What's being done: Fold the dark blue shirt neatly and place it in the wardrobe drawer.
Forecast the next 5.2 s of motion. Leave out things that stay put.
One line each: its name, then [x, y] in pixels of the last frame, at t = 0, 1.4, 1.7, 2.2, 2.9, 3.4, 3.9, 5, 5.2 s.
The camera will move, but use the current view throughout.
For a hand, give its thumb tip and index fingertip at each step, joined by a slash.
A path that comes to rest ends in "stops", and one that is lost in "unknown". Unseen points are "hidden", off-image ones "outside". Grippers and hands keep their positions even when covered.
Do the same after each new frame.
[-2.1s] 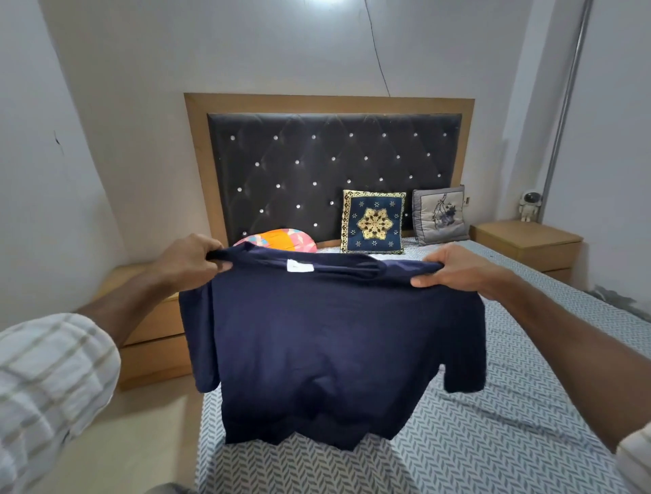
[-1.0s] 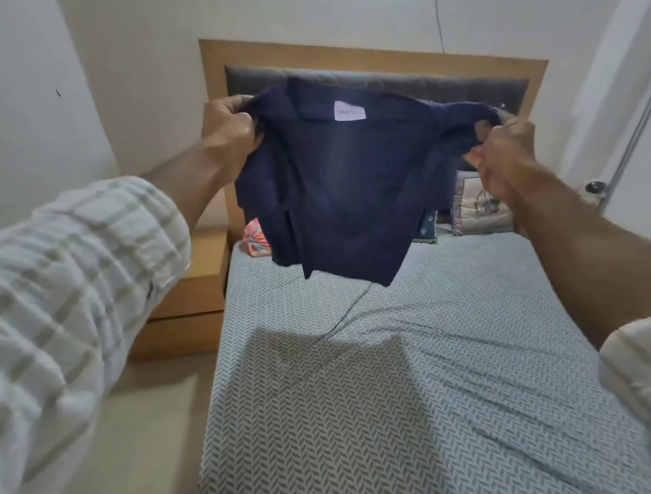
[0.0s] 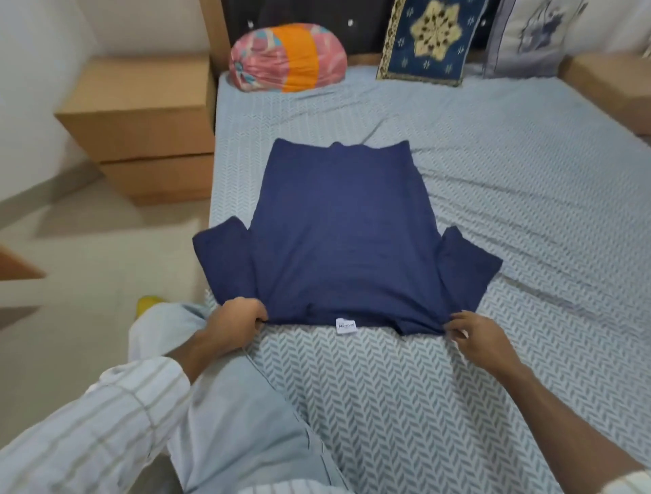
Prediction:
dark blue t-shirt: [346, 242] [345, 239] [347, 236] [353, 235] [385, 222] [384, 225] [367, 248] [334, 244] [330, 242]
left hand: [255, 323]/[267, 320] [413, 346]/[409, 340] [421, 343]/[416, 341] [428, 349]/[424, 345] [472, 251]/[463, 248] [481, 256]/[481, 231] [315, 285]/[311, 267] [240, 299]/[231, 306] [242, 299]/[232, 308]
right hand: [455, 341]/[448, 333] [469, 296]/[479, 303] [478, 269]/[496, 284] [520, 285]/[514, 296] [526, 286]/[525, 295] [527, 284]/[522, 293] [450, 279]/[457, 268] [236, 258]/[235, 263] [191, 255]/[211, 255]

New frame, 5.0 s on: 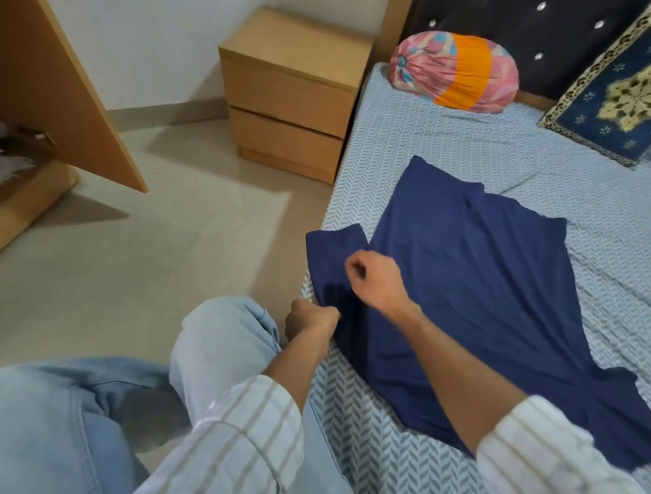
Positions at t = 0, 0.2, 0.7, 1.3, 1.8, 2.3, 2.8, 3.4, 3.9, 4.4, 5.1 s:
dark blue t-shirt: [473, 306] [470, 302] [475, 307] [475, 311] [445, 306] [433, 290] [435, 288] [429, 284] [451, 280] [455, 293] [480, 300]
left hand: [339, 314]/[324, 315] [339, 315]/[324, 318] [336, 322]/[325, 328] [334, 309]/[312, 292] [369, 241]/[372, 234] [366, 245]/[364, 238] [371, 241]/[365, 236] [364, 235]/[364, 229] [375, 238]/[353, 238] [518, 238]/[513, 232] [559, 229]/[554, 221]
right hand: [354, 269]/[350, 274] [306, 244]/[325, 253] [312, 248]/[319, 236] [327, 234]/[325, 237] [420, 192]/[412, 192] [409, 157]/[416, 159] [415, 158]/[422, 156] [416, 150]/[415, 153] [524, 213]/[528, 215] [578, 282]/[578, 278] [578, 276]/[581, 278]

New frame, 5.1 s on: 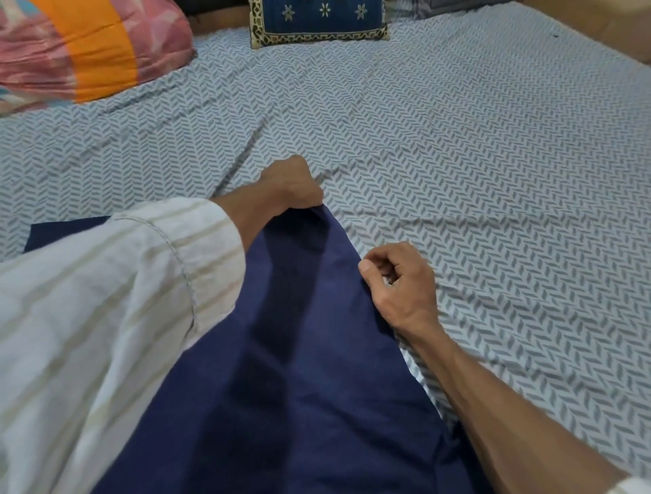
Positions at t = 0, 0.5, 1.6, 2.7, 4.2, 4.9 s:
dark blue t-shirt: [270, 392] [277, 391] [293, 388] [220, 438] outside outside
left hand: [311, 199]/[300, 190] [338, 164]/[331, 169] [365, 169]/[363, 151] [263, 461]/[266, 371] outside outside
right hand: [364, 263]/[368, 265] [359, 264]/[370, 269] [378, 261]/[385, 274] [362, 286]/[387, 242] outside outside

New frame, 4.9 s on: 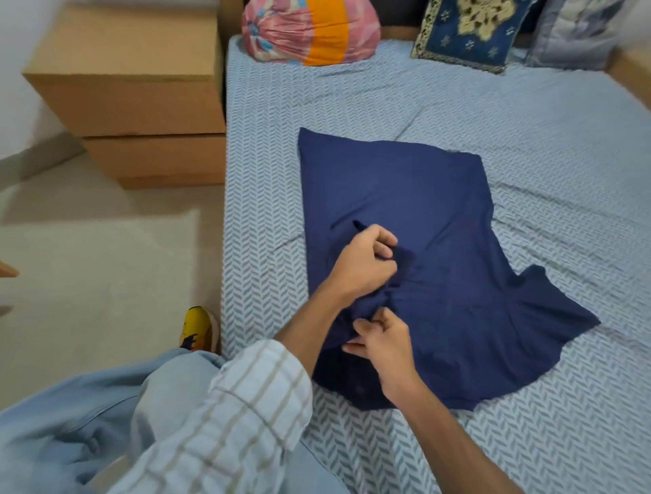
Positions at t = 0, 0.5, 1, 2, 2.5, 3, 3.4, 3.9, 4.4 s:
dark blue t-shirt: [417, 267] [414, 270] [420, 272] [412, 247] [410, 241] [418, 247] [423, 259] [430, 269] [432, 269]
left hand: [386, 268]/[396, 249] [342, 365]/[335, 325] [338, 364]/[345, 348] [322, 158]/[306, 163] [324, 117]/[312, 120] [373, 140]/[369, 146] [350, 206]/[341, 204] [356, 350]/[335, 347] [351, 389]/[335, 377]
right hand: [358, 324]/[356, 323] [393, 274]/[404, 286] [421, 269]/[423, 265] [354, 245]/[362, 252] [365, 250]/[371, 256] [371, 254]/[375, 260] [369, 251]/[374, 258] [392, 242]/[396, 253] [389, 302]/[400, 291]

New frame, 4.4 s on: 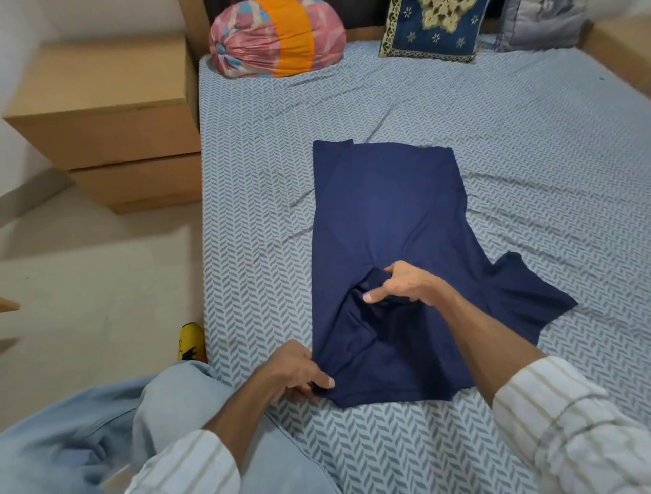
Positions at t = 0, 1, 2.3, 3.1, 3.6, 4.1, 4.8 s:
dark blue t-shirt: [402, 267] [397, 268] [391, 269] [382, 271] [382, 268] [377, 266] [371, 265]
left hand: [330, 390]/[317, 380] [335, 369]/[314, 384] [366, 256]/[375, 274] [369, 268]/[369, 264] [400, 245]/[398, 251] [396, 259]/[376, 259] [385, 261]/[370, 262]
right hand: [363, 303]/[377, 291] [386, 276]/[382, 258] [404, 293]/[405, 284] [451, 303]/[456, 303] [446, 304]/[457, 309] [435, 250]/[441, 261] [440, 141]/[444, 147]

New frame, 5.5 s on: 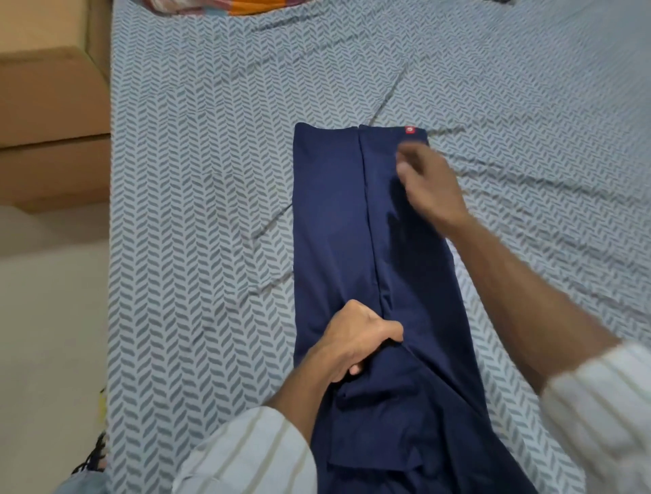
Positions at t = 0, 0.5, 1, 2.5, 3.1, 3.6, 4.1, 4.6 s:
dark blue t-shirt: [376, 331] [388, 367] [400, 381] [406, 410] [400, 415] [406, 452] [390, 409] [382, 350]
left hand: [399, 338]/[371, 333] [415, 383]/[383, 343] [354, 436]/[353, 427] outside outside outside [290, 377]/[279, 377] [317, 169]/[304, 180]
right hand: [398, 168]/[391, 157] outside/[472, 415] outside/[510, 461] outside outside outside [456, 327]/[465, 318] [415, 173]/[423, 179]

